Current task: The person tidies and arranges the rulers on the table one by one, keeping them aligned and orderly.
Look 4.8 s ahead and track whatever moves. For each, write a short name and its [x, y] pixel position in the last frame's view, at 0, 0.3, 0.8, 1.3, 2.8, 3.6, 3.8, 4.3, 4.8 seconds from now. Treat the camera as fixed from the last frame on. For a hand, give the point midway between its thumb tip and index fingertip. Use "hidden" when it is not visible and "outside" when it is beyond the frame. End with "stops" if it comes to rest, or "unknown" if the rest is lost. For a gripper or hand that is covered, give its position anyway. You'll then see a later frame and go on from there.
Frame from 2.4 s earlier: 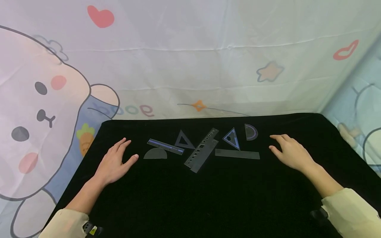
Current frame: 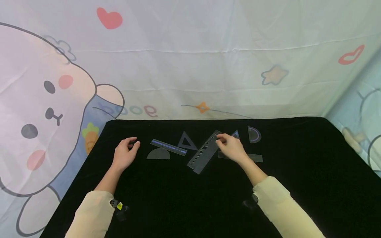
left hand: [140, 138] [143, 138] [147, 136] [150, 135] [155, 137] [154, 137] [154, 136] [153, 136] [153, 140]
right hand: [214, 138] [208, 139] [199, 141] [192, 144] [185, 144] [185, 144] [186, 142] stops

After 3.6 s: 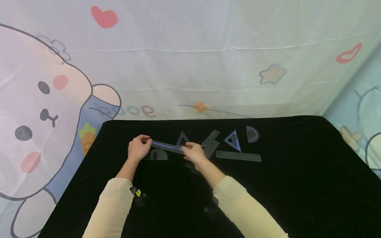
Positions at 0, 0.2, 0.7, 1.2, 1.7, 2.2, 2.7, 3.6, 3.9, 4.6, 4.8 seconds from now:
clear ruler with blue stripe: [167, 147] [167, 146] [168, 145] [168, 147] [168, 150] [168, 152] [165, 157] [157, 172] [153, 178] [143, 190] [139, 193]
left hand: [151, 137] [152, 136] [151, 137] [151, 140] [151, 148] [152, 155] [153, 164] [150, 179] [150, 178] [144, 188] [140, 190]
right hand: [183, 144] [184, 142] [185, 141] [186, 141] [186, 140] [184, 137] [181, 137] [170, 148] [164, 152] [153, 162] [150, 165]

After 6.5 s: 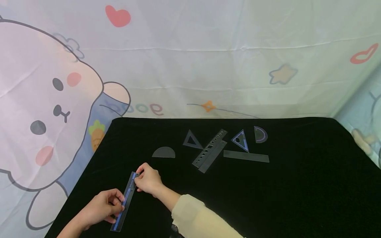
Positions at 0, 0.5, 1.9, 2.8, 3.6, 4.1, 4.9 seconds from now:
left hand: [128, 199] [125, 202] [120, 202] [119, 201] [121, 190] [133, 181] [153, 171]
right hand: [139, 173] [137, 174] [134, 178] [133, 179] [138, 176] [147, 173] [163, 166]

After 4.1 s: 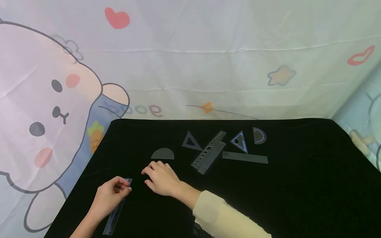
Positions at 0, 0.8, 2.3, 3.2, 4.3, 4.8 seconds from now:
left hand: [133, 182] [152, 172] [180, 164] [193, 166] [193, 164] [190, 163]
right hand: [146, 174] [162, 167] [204, 139] [217, 140] stops

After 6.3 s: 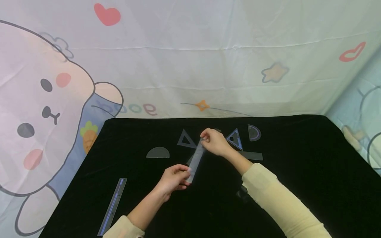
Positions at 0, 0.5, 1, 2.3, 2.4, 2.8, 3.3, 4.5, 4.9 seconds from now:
plain translucent ruler: [195, 161] [192, 164] [187, 165] [170, 177] [169, 178] [160, 183] [154, 188] [137, 201] [133, 203]
left hand: [188, 168] [186, 172] [181, 173] [167, 179] [165, 180] [158, 184] [152, 190] [136, 203] [132, 205]
right hand: [200, 138] [195, 140] [191, 140] [177, 151] [175, 152] [169, 156] [162, 161] [148, 171] [144, 173]

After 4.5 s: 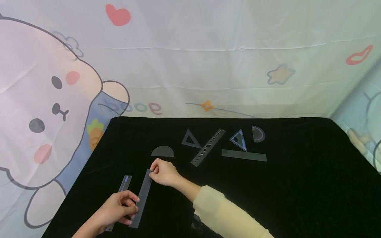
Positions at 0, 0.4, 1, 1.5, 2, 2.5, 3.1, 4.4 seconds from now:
plain translucent ruler: [142, 198] [138, 200] [135, 202] stops
left hand: [141, 200] [137, 202] [134, 204] [132, 205] [131, 204] [131, 204] [131, 204] [132, 191]
right hand: [153, 169] [149, 171] [146, 173] [144, 175] [144, 176] [143, 176] [143, 176] [150, 172]

